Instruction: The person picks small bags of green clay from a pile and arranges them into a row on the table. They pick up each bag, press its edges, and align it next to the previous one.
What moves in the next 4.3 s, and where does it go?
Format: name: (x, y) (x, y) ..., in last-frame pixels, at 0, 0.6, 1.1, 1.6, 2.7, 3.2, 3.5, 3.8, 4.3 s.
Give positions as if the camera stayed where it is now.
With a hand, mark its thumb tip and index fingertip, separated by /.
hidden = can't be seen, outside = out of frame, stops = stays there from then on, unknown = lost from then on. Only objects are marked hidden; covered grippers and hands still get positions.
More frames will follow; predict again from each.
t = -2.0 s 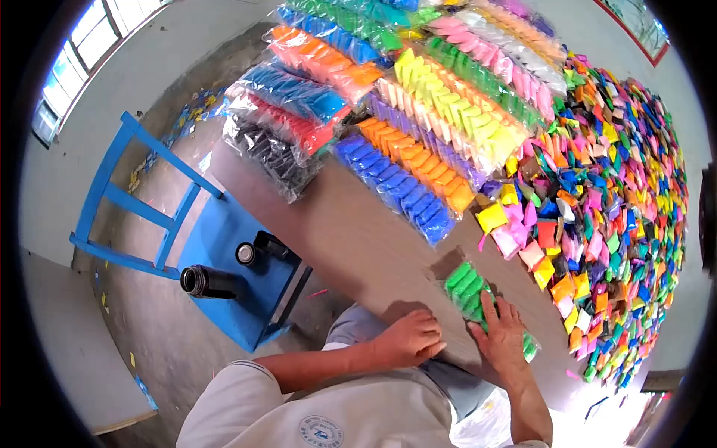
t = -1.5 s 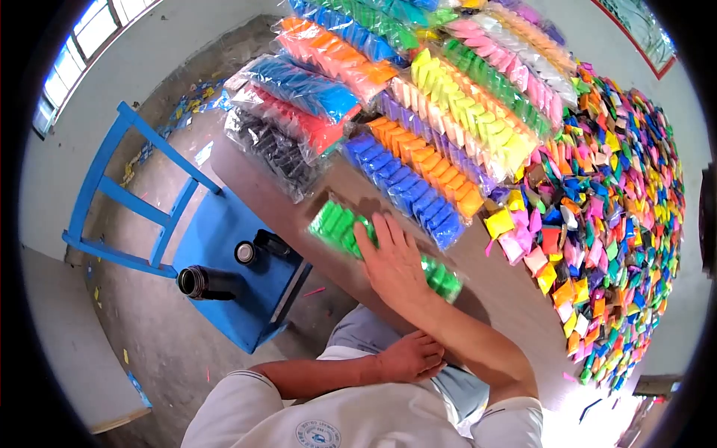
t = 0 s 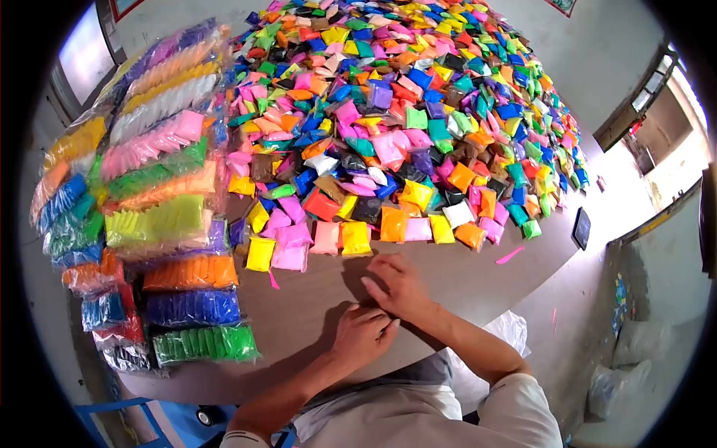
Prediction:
small teal clay bag: hidden hidden (380, 154) (380, 154) (392, 174) (391, 174) (401, 165) (404, 260) (394, 304)
left hand: (397, 324)/(386, 328) (396, 326)/(387, 329) (399, 325)/(386, 327) (397, 325)/(387, 328) (395, 320)/(388, 324) (398, 322)/(385, 327) (392, 316)/(384, 319) (383, 309)/(380, 318) (393, 320)/(387, 320)
right hand: (366, 286)/(370, 268) (319, 174)/(336, 130) (280, 176)/(281, 155) (347, 103)/(356, 93) (392, 177)/(400, 166) (389, 182)/(397, 166) (403, 162)/(405, 163) (405, 259)/(404, 261) (393, 302)/(388, 296)

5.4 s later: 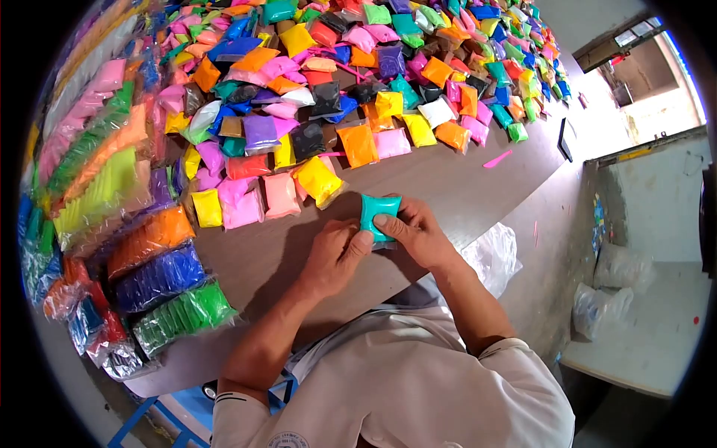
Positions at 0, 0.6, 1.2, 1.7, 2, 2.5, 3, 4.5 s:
small teal clay bag: (380, 217) (387, 217) (330, 131) (260, 192) (269, 208) (267, 253) (235, 258) (235, 258)
left hand: (371, 236)/(364, 245) (379, 245)/(367, 248) (385, 257)/(369, 259) (383, 256)/(369, 256) (381, 260)/(376, 250) (375, 266)/(376, 248) (377, 260)/(380, 242) (381, 256)/(372, 258)
right hand: (379, 217)/(372, 221) (385, 211)/(382, 220) (324, 128)/(320, 134) (252, 193)/(261, 197) (263, 207)/(265, 202) (264, 254)/(265, 242) (249, 253)/(235, 228) (223, 159)/(228, 130)

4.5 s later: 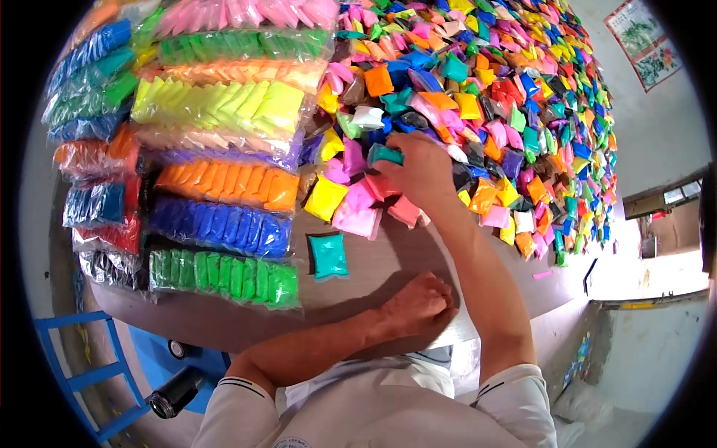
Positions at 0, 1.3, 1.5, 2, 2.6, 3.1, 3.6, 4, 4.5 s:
small teal clay bag: (387, 155) (466, 280) (465, 279) (464, 281) (472, 286) (472, 286) (472, 286) (472, 282) (466, 273)
left hand: (453, 312)/(441, 311) (461, 290)/(450, 287) (462, 290)/(448, 293) stops
right hand: (376, 168)/(392, 148) (468, 278)/(463, 269) (464, 279)/(459, 270) (464, 277)/(457, 270) (470, 283)/(462, 274) (472, 279)/(464, 273) (470, 278)/(462, 272) (478, 284)/(468, 278) (473, 275)/(465, 264)

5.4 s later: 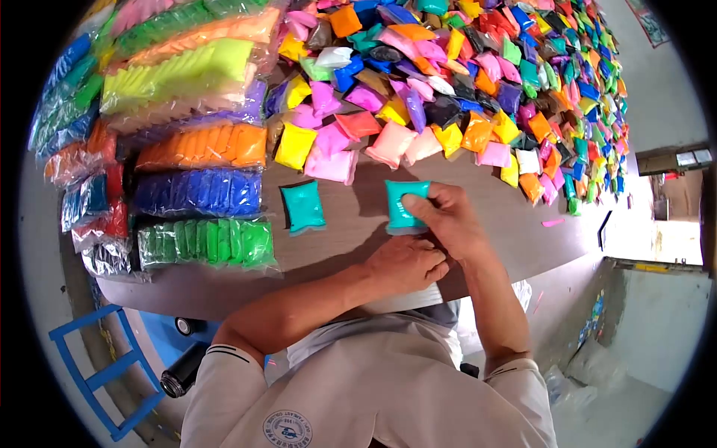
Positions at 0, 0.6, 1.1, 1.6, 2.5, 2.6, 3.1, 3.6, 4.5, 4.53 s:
small teal clay bag: (407, 206) (342, 204) (331, 206) (344, 203) stops
small teal clay bag: (568, 187) (568, 187) (568, 187) (572, 184) (509, 235) (481, 245) (453, 245) (457, 242) (380, 199) (380, 200)
left hand: (445, 269)/(433, 268) (438, 274)/(441, 261) (436, 270)/(439, 250) (448, 268)/(441, 266) (460, 260)/(446, 263) (460, 259)/(443, 261) (460, 263)/(444, 258) (460, 257)/(446, 255) (444, 276)/(449, 258) (443, 275)/(448, 257)
right hand: (403, 200)/(402, 203) (344, 200)/(358, 180) (337, 209)/(342, 198) (567, 195)/(571, 189) (520, 255)/(529, 239) (497, 260)/(503, 246) (460, 243)/(456, 232) (465, 244)/(454, 243) (388, 197)/(397, 173) (388, 197)/(397, 174)

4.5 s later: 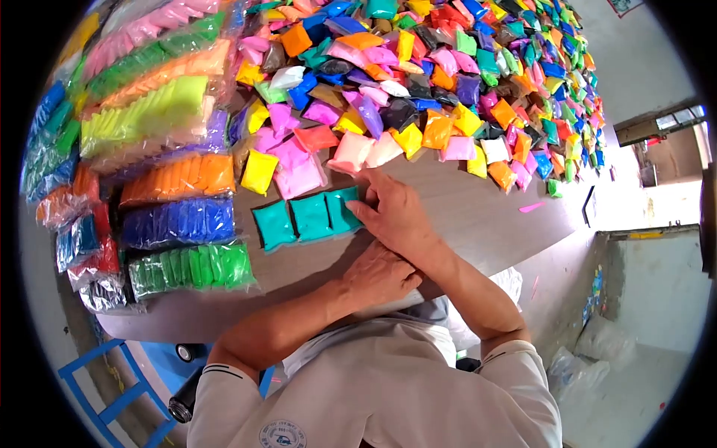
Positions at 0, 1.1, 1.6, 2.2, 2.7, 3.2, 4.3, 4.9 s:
small teal clay bag: (550, 131) (548, 127) (490, 205) (424, 250) (426, 256) (430, 248) stops
left hand: (418, 275)/(422, 256) (425, 271)/(413, 269) (427, 259)/(416, 262) (431, 264)/(420, 261) (432, 271)/(421, 261) (431, 262)/(423, 257) (431, 270)/(420, 258) (434, 267)/(417, 260)
right hand: (352, 206)/(358, 183) (550, 135)/(556, 136) (496, 209)/(495, 195) (433, 258)/(426, 247) (428, 255)/(422, 246) (436, 258)/(432, 251) (438, 253)/(435, 242) (439, 252)/(432, 249)

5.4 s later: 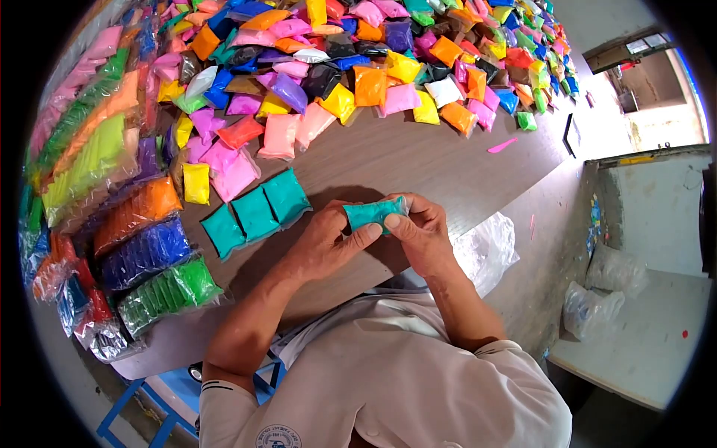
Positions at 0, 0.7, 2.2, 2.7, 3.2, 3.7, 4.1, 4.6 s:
left hand: (381, 232)/(372, 229) (379, 231)/(374, 221) (385, 234)/(368, 226) (385, 231)/(374, 232) (381, 230)/(368, 230) (382, 234)/(369, 234) (384, 235)/(362, 237) (389, 245)/(365, 244)

